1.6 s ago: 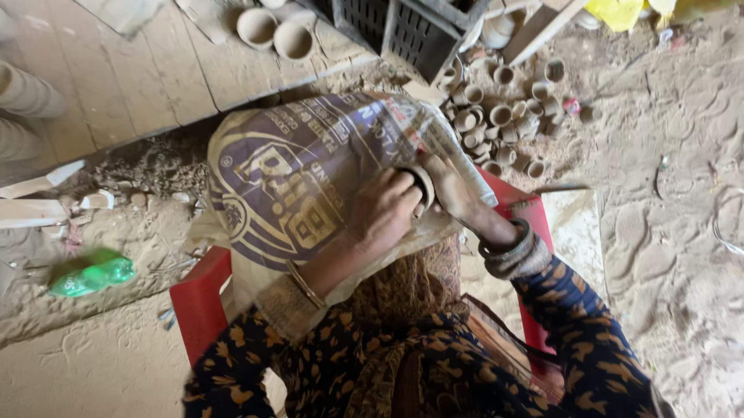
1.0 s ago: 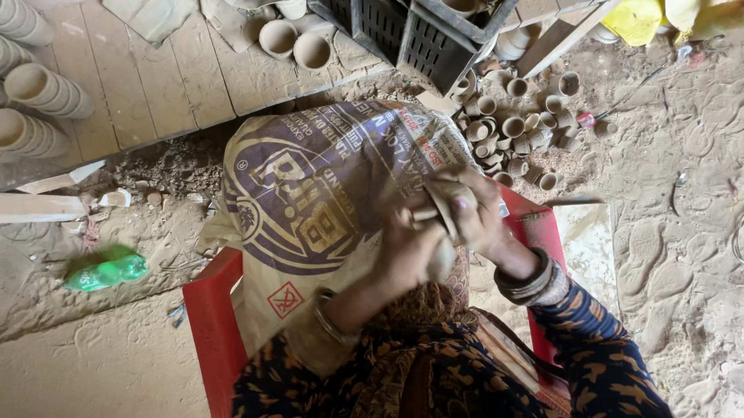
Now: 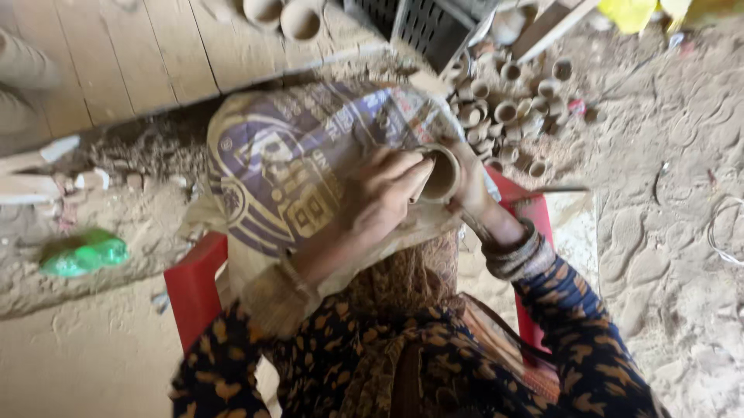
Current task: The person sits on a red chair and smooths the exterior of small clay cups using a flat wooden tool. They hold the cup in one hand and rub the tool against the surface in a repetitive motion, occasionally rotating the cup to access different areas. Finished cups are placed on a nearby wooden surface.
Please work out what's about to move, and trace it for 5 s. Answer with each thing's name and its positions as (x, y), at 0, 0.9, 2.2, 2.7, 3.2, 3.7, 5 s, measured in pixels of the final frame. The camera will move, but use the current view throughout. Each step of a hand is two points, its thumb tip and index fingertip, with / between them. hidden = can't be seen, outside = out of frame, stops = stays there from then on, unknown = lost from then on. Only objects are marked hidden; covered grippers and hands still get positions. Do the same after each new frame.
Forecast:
small ribbed clay cup: (437, 173) (438, 189) (474, 169) (450, 171) (448, 162) (448, 152) (439, 169)
flat beige sanding sheet: (414, 180) (384, 186) (364, 191) (395, 157) (398, 158) (368, 156) (398, 159)
left hand: (421, 177)/(427, 169) (432, 198)/(434, 188) (353, 172)/(355, 154) (454, 199)/(450, 172) (448, 186)/(448, 167) (374, 162)/(385, 146) (444, 183)/(446, 177)
right hand: (428, 164)/(431, 143) (429, 174)/(427, 158) (472, 197)/(487, 122) (440, 157)/(426, 154) (459, 141)/(445, 134) (463, 203)/(482, 142) (450, 144)/(436, 139)

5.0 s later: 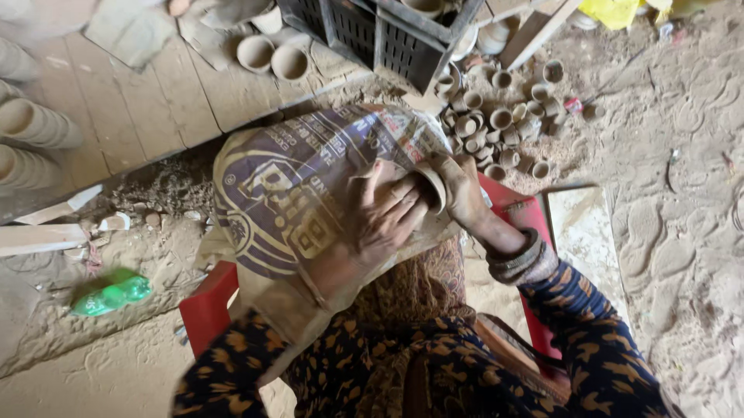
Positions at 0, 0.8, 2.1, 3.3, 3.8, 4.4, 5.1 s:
small ribbed clay cup: (428, 189) (430, 188) (424, 194) (388, 183) (428, 163) (438, 180) (437, 190)
flat beige sanding sheet: (384, 182) (381, 186) (396, 201) (371, 179) (332, 178) (364, 193) (406, 194)
left hand: (429, 201)/(428, 196) (422, 209)/(426, 197) (425, 200)/(422, 191) (325, 181)/(338, 149) (316, 186)/(325, 162) (379, 210)/(367, 183) (443, 220)/(447, 194)
right hand: (435, 165)/(422, 162) (439, 163)/(415, 166) (423, 173)/(419, 160) (400, 196)/(387, 173) (452, 142)/(425, 144) (450, 150)/(413, 166) (425, 192)/(423, 181)

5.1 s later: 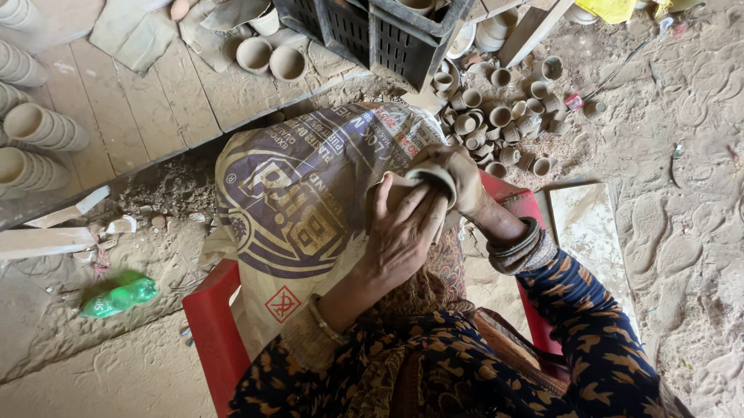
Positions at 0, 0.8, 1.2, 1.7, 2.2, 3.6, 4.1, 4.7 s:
small ribbed clay cup: (434, 185) (432, 188) (426, 181) (425, 186) (425, 190) (428, 167) stops
flat beige sanding sheet: (403, 189) (408, 198) (400, 183) (400, 189) (401, 195) (359, 192) (364, 197) (373, 192)
left hand: (441, 215)/(444, 188) (437, 213)/(444, 196) (443, 217)/(432, 185) (434, 216)/(437, 198) (435, 216)/(436, 195) (366, 204)/(361, 169) (370, 208)/(364, 176) (377, 203)/(370, 170)
right hand: (422, 187)/(420, 176) (421, 181)/(422, 164) (429, 169)/(423, 157) (429, 174)/(424, 162) (426, 180)/(424, 163) (450, 138)/(433, 141) (445, 139)/(432, 143) (444, 143)/(427, 145)

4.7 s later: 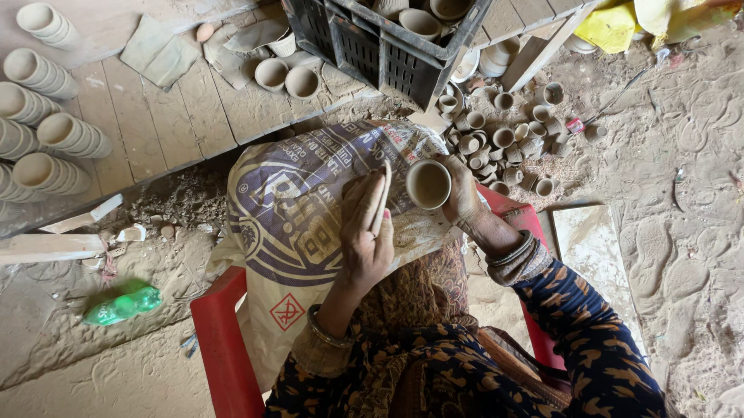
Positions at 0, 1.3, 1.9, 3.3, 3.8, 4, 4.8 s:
small ribbed clay cup: (428, 185) (429, 212) (427, 218) (424, 219) (421, 224) stops
flat beige sanding sheet: (380, 200) (422, 219) (424, 231) (418, 234) (416, 239) (412, 236) (407, 235)
left hand: (384, 211)/(378, 179) (438, 222)/(419, 175) (443, 233)/(423, 185) (435, 233)/(418, 190) (430, 232)/(416, 190) (429, 232)/(413, 191) (423, 231)/(406, 189)
right hand: (448, 159)/(432, 162) (414, 186)/(398, 189) (421, 207)/(407, 186) (409, 221)/(399, 198) (409, 219)/(395, 203) (403, 233)/(402, 202) (398, 229)/(392, 203)

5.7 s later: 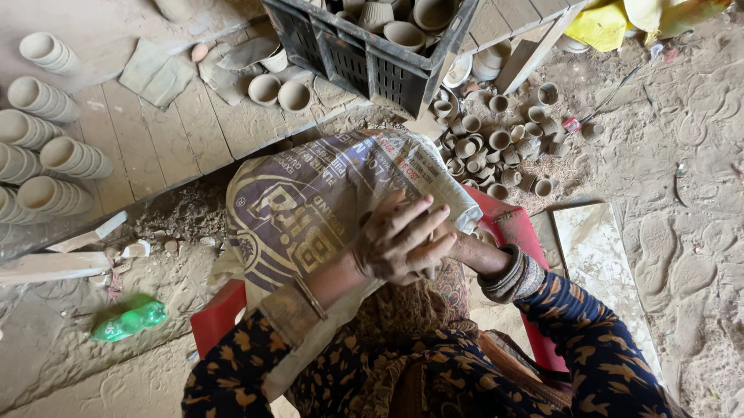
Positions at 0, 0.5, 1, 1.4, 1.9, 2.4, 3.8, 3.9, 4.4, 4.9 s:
small ribbed clay cup: (406, 221) (403, 218) (415, 228) (412, 232) (400, 224) (412, 232) (424, 196) (428, 196) (427, 194) (427, 190)
flat beige sanding sheet: (425, 262) (395, 204) (400, 229) (386, 224) (394, 205) (400, 223) (357, 197) (366, 199) (399, 203) (398, 202)
left hand: (440, 261)/(450, 225) (390, 177)/(406, 165) (404, 212)/(405, 184) (388, 206)/(399, 185) (381, 192)/(392, 176) (399, 194)/(410, 185) (346, 199)/(346, 181) (363, 205)/(358, 183) (443, 219)/(430, 190) (445, 218)/(434, 191)
right hand: (421, 239)/(421, 237) (407, 222)/(402, 212) (404, 220)/(402, 213) (406, 229)/(402, 220) (397, 228)/(400, 217) (402, 240)/(405, 238) (443, 167)/(406, 178) (442, 164)/(406, 177) (436, 167)/(412, 177) (437, 173)/(427, 166)

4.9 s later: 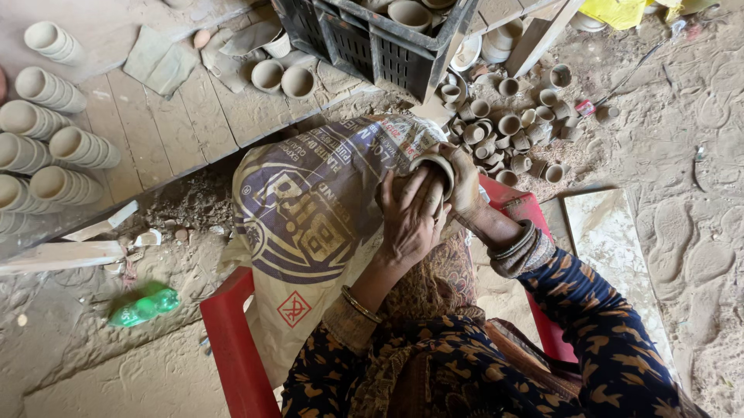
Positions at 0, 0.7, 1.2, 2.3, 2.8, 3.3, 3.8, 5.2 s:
small ribbed clay cup: (432, 176) (429, 183) (443, 179) (397, 184) (391, 184) (389, 184) (393, 182) (391, 191)
flat beige sanding sheet: (402, 189) (414, 197) (401, 195) (379, 211) (374, 211) (370, 212) (347, 197) (350, 188)
left hand: (450, 205)/(439, 178) (445, 206)/(442, 185) (400, 201)/(412, 195) (350, 191)/(367, 169) (342, 193)/(362, 167) (339, 197)/(364, 166) (335, 207)/(343, 169) (324, 186)/(348, 157)
right hand: (442, 159)/(432, 151) (433, 168)/(430, 159) (440, 168)/(425, 162) (419, 171)/(408, 167) (404, 207)/(398, 186) (400, 212)/(393, 194) (406, 206)/(400, 193) (407, 203)/(397, 192)

